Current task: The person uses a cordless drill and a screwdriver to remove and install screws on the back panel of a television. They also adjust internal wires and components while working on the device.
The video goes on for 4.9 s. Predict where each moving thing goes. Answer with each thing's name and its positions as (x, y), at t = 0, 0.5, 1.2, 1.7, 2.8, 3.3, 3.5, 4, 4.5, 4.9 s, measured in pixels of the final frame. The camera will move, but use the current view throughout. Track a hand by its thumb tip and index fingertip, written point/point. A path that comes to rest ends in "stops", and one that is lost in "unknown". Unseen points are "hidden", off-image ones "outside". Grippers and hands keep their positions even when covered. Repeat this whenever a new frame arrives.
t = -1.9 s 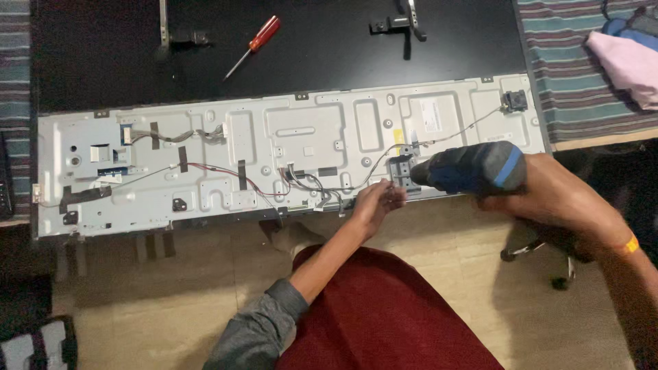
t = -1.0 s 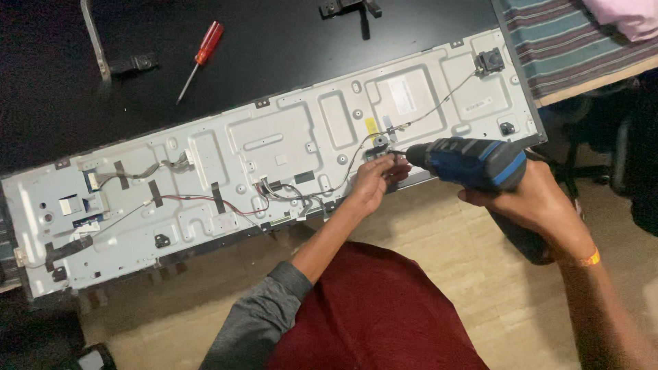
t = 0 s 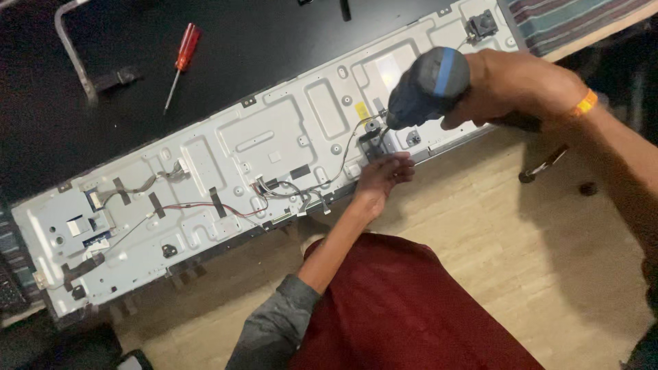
blue and black cordless drill: (429, 88) (462, 114) (475, 163) (469, 163) (459, 115) (493, 157) (520, 161) (517, 158) (343, 137) (163, 181)
small dark grey mounting bracket: (376, 148) (376, 148) (376, 148) (376, 148) (376, 148) (376, 148) (376, 148) (370, 146) (88, 220) outside
left hand: (396, 161)/(405, 157) (379, 154)/(389, 157) (384, 167)/(395, 169) (389, 163)/(398, 164) (376, 166)/(390, 166) (386, 151)/(396, 153) (363, 145)/(371, 149) (357, 135)/(355, 131) (117, 212)/(123, 213) outside
right hand: (453, 127)/(459, 104) (479, 160)/(489, 131) (473, 205)/(490, 170) (469, 203)/(486, 173) (478, 156)/(488, 129) (501, 204)/(503, 149) (512, 204)/(522, 143) (499, 201)/(505, 168) (294, 142)/(297, 107) (124, 185)/(127, 154)

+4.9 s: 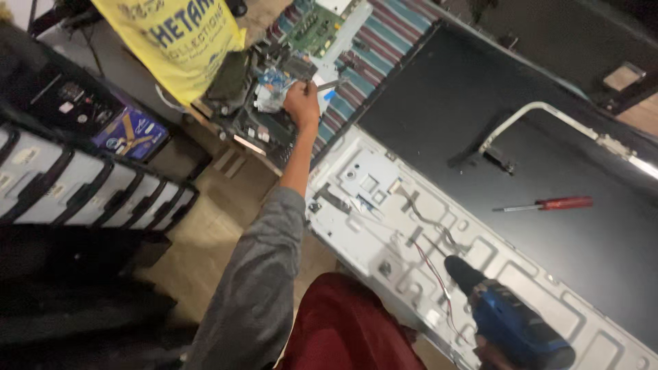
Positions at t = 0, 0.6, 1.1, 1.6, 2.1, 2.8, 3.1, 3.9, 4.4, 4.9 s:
blue and black cordless drill: (514, 324) (461, 270) (500, 339) outside outside (562, 353) (560, 359) outside stops
red-handled screwdriver: (548, 205) (548, 205) (548, 205) (548, 205) (548, 205) (548, 205) (548, 205) outside outside outside
small dark grey mounting bracket: (322, 87) (348, 65) hidden hidden hidden hidden hidden hidden hidden hidden
left hand: (311, 82)/(307, 91) (353, 58)/(351, 60) (395, 70)/(394, 62) (374, 227)/(375, 221) (413, 343)/(412, 335) outside outside outside outside outside
right hand: (489, 285)/(515, 272) (448, 244)/(474, 234) (460, 325)/(489, 316) outside outside/(550, 357) (573, 353)/(561, 322) outside/(576, 348) outside outside outside

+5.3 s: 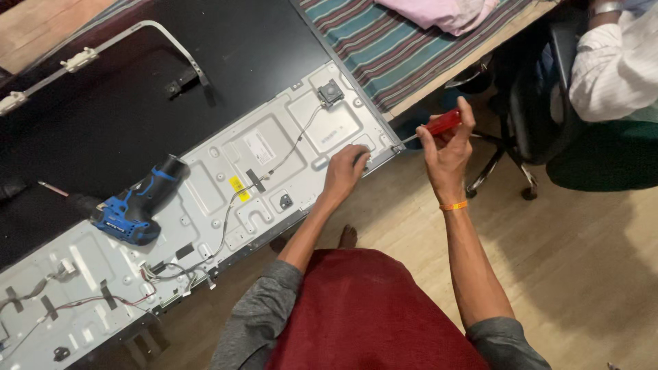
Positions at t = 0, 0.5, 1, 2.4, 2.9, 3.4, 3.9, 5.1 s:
red-handled screwdriver: (432, 129) (430, 126) (424, 114) (401, 124) (398, 130) (403, 128) (405, 114) (405, 110)
left hand: (367, 155)/(366, 152) (360, 154)/(357, 151) (355, 148)/(354, 145) (390, 144)/(394, 137) (396, 141)/(403, 137) (397, 132)/(403, 125) (403, 129)/(404, 120) (394, 139)/(394, 126)
right hand: (421, 129)/(464, 99) (422, 124)/(464, 93) (413, 110)/(452, 80) (395, 108)/(419, 109) (394, 125)/(400, 111) (406, 126)/(422, 125) (409, 111)/(414, 101) (392, 118)/(402, 88)

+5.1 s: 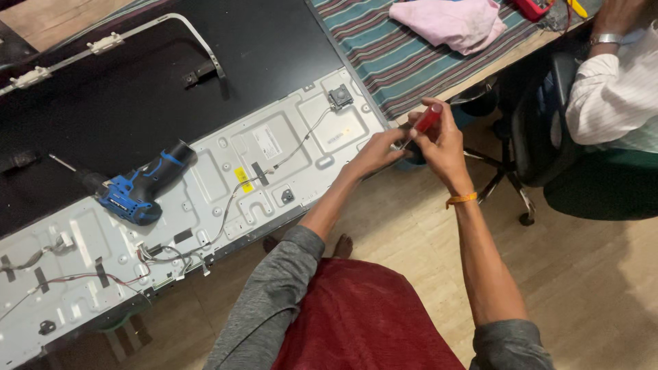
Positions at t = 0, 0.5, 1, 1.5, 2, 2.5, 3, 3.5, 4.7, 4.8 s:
red-handled screwdriver: (421, 126) (431, 124) (428, 126) (366, 147) (329, 155) (310, 164) (306, 175) (306, 166) (228, 209) (220, 215)
left hand: (406, 154)/(408, 141) (394, 131)/(392, 134) (321, 126)/(323, 155) (231, 149)/(254, 172) (243, 169)/(258, 180) (317, 179)/(316, 171) (318, 182)/(318, 174) (322, 177)/(318, 166) (216, 235)/(237, 247) (200, 254)/(222, 268)
right hand: (408, 133)/(420, 105) (428, 121)/(447, 93) (439, 116)/(474, 92) (369, 141)/(385, 114) (326, 154)/(331, 126) (298, 163)/(317, 149) (313, 180)/(283, 156) (308, 173)/(295, 155) (232, 204)/(232, 176) (225, 209)/(221, 180)

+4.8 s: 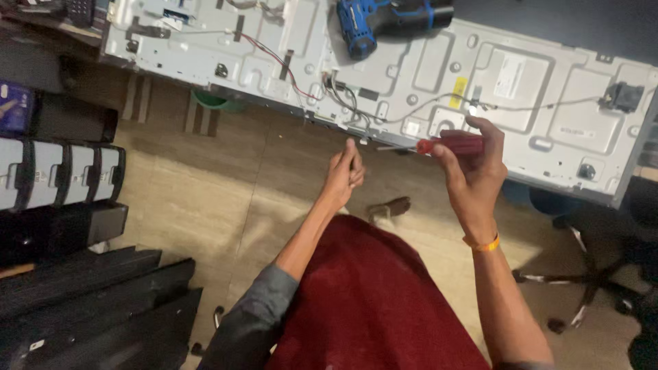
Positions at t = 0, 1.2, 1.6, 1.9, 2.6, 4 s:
red-handled screwdriver: (430, 147) (383, 122) (381, 118) (389, 109) (389, 110) (338, 104)
left hand: (350, 144)/(352, 170) (322, 130)/(321, 156) (372, 116)/(382, 114) (401, 127)/(402, 121) (403, 125)/(407, 117) (261, 135)/(268, 159)
right hand: (439, 147)/(468, 122) (384, 125)/(393, 108) (386, 116)/(387, 110) (385, 109)/(401, 100) (384, 106)/(397, 83) (343, 99)/(358, 69)

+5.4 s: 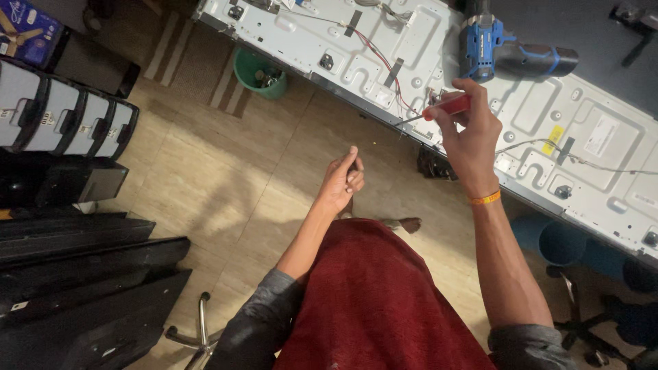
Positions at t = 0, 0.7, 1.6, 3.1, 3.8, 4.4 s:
red-handled screwdriver: (433, 112) (414, 103) (419, 96) (275, 60) (263, 51) (238, 39)
left hand: (352, 149)/(357, 167) (393, 115)/(399, 107) (410, 122)/(395, 106) (261, 90)/(263, 109) (259, 83)/(263, 102) (282, 75)/(291, 72)
right hand: (432, 108)/(456, 83) (410, 100)/(426, 93) (409, 101)/(418, 80) (276, 60)/(284, 36) (262, 51)/(271, 32) (238, 46)/(227, 32)

